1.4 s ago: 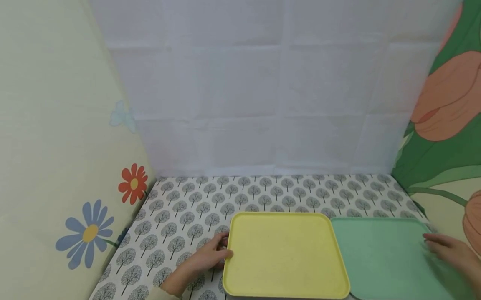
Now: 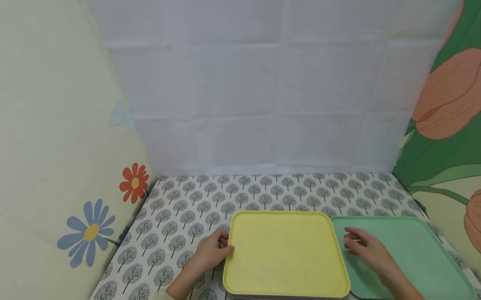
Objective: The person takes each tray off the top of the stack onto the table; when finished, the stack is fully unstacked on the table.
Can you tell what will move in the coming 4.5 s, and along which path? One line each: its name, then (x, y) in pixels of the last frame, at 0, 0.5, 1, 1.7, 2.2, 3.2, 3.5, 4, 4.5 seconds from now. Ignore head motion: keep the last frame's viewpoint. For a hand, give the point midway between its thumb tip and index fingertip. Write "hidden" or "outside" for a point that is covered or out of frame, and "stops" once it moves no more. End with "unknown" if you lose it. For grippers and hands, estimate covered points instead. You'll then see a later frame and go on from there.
yellow tray: (285, 253) (285, 253) (285, 253) (284, 252) (281, 249) (253, 243) (235, 238) (209, 239) (191, 236)
left hand: (217, 241) (217, 242) (216, 242) (214, 242) (217, 236) (191, 229) (176, 227) (154, 228) (133, 226)
right hand: (327, 231) (318, 234) (315, 237) (314, 236) (316, 237) stops

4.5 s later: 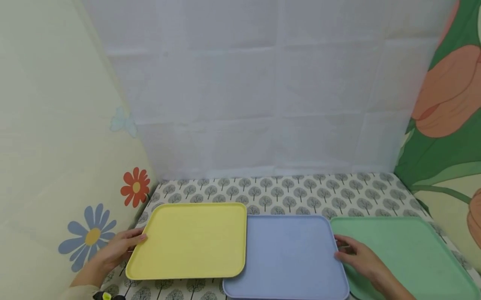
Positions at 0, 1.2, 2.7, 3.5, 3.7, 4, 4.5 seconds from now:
yellow tray: (192, 239) (176, 249) (178, 253) stops
left hand: (135, 230) (120, 237) (137, 235) (204, 239) (211, 241) (216, 244) (216, 245)

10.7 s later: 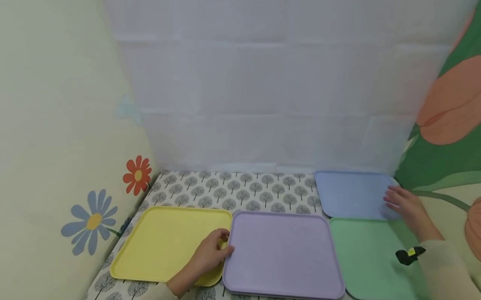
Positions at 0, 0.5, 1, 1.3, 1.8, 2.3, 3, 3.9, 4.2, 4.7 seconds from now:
right hand: (368, 190) (357, 198) (346, 212) (339, 219) (328, 229) (319, 237) (314, 246) (315, 244) (315, 242) (317, 240)

